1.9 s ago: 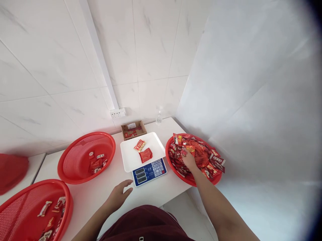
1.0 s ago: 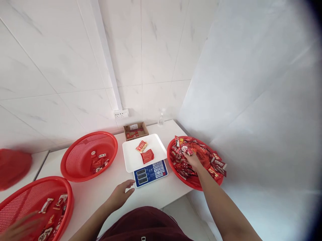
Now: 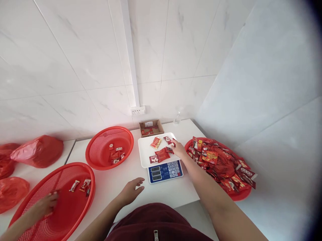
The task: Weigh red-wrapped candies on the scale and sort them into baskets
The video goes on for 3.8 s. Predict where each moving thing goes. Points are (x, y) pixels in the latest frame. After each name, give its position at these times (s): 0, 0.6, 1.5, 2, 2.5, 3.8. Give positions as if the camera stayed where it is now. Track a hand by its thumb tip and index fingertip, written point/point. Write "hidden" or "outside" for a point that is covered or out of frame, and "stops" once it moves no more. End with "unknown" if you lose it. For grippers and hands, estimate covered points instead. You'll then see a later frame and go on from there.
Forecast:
left hand: (143, 187)/(145, 181) (138, 189)/(140, 182) (139, 188)/(141, 182) (141, 190)/(143, 183) (141, 193)/(143, 192) (147, 194)/(149, 190)
right hand: (170, 146)/(169, 142) (161, 144)/(162, 138) (155, 147)/(154, 143) (167, 149)/(169, 143) (197, 168)/(197, 163) (193, 167)/(192, 167)

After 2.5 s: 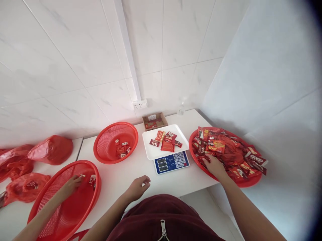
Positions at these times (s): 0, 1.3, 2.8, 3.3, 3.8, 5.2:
red plastic mesh basket: (116, 143) (116, 143) (116, 143) (116, 143) (106, 190) (70, 191)
red plastic mesh basket: (65, 202) (65, 202) (65, 202) (64, 181) (64, 171) (118, 153)
left hand: (149, 184)/(151, 182) (154, 184)/(156, 180) (122, 156)/(117, 151) unknown
right hand: (203, 157)/(203, 153) (199, 157)/(198, 157) (204, 158)/(209, 151) (201, 164)/(201, 160) (201, 164)/(201, 161) (162, 148)/(164, 139)

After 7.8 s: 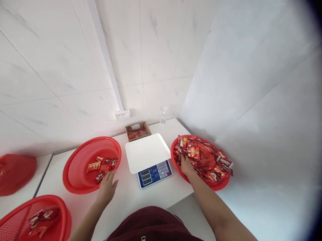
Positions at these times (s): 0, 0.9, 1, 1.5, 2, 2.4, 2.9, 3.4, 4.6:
handful of small red candies: hidden hidden hidden hidden (186, 152) (150, 155) (145, 153) stops
left hand: (115, 179)/(116, 171) (135, 186)/(137, 178) (134, 186)/(136, 179) (135, 188)/(138, 181) (132, 190)/(136, 183) (128, 192)/(132, 185) (128, 192)/(131, 184) (132, 189)/(136, 182) (128, 193)/(131, 186)
right hand: (180, 163)/(182, 154) (187, 174)/(177, 165) (185, 169)/(179, 164) (186, 171)/(180, 162) (181, 156)/(181, 153) (152, 152)/(153, 150) (161, 149)/(160, 147) (159, 158)/(157, 153) (165, 154)/(163, 148)

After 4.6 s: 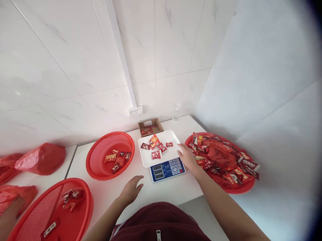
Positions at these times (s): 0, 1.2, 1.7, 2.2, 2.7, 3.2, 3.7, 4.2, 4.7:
left hand: (141, 184)/(145, 178) (166, 145)/(159, 139) (176, 154)/(172, 147) (154, 178)/(156, 182) (164, 184)/(163, 186) (168, 184)/(167, 184) (168, 187)/(167, 185) (164, 191)/(164, 189) (169, 196)/(168, 193)
right hand: (179, 150)/(176, 145) (200, 174)/(195, 171) (200, 174)/(195, 172) (200, 174)/(195, 172) (205, 166)/(200, 159) (203, 163)/(199, 160) (193, 151)/(192, 149) (190, 166)/(187, 159) (194, 171)/(191, 161)

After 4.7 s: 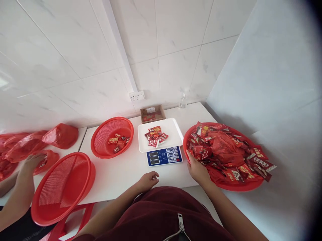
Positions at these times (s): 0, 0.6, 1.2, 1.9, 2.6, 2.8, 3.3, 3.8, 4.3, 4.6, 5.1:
red plastic mesh basket: (62, 188) (62, 188) (62, 188) (58, 172) (108, 138) (113, 139) (116, 134) (114, 130) stops
red plastic mesh basket: (112, 137) (112, 137) (112, 137) (109, 153) (44, 168) stops
handful of small red candies: (156, 136) (156, 136) (156, 136) (156, 136) (156, 136) (156, 136) (156, 136) (156, 136) (154, 132) (132, 123) (122, 135)
left hand: (158, 180)/(159, 177) (153, 157)/(152, 149) (110, 150)/(98, 145) (91, 158)/(89, 154) (90, 155)/(94, 148) (99, 148)/(97, 146) (108, 145)/(102, 143) (161, 147)/(160, 134) (152, 137)/(155, 133) (131, 128)/(133, 124) (158, 139)/(167, 136)

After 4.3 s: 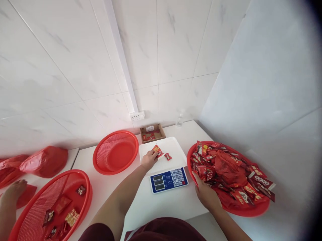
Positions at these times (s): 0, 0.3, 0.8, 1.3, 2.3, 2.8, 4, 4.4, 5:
handful of small red candies: (156, 152) (133, 144) (122, 158) stops
red and orange candy packet: hidden hidden hidden hidden (205, 150) (169, 153) stops
bunch of red and white candy packets: hidden hidden hidden hidden hidden hidden (211, 168) (206, 165) (160, 174)
left hand: (156, 158)/(158, 154) (134, 150)/(135, 145) (162, 161)/(170, 157) (132, 152)/(134, 148) (150, 184)/(153, 180) (154, 185)/(156, 181) (152, 189)/(155, 185) (172, 181)/(171, 172) (157, 168)/(162, 171)
right hand: (198, 185)/(193, 172) (198, 185)/(193, 172) (198, 184)/(193, 172) (203, 173)/(205, 164) (201, 153)/(199, 151) (209, 176)/(205, 165) (216, 164)/(215, 165) (207, 157)/(207, 160) (165, 166)/(165, 165)

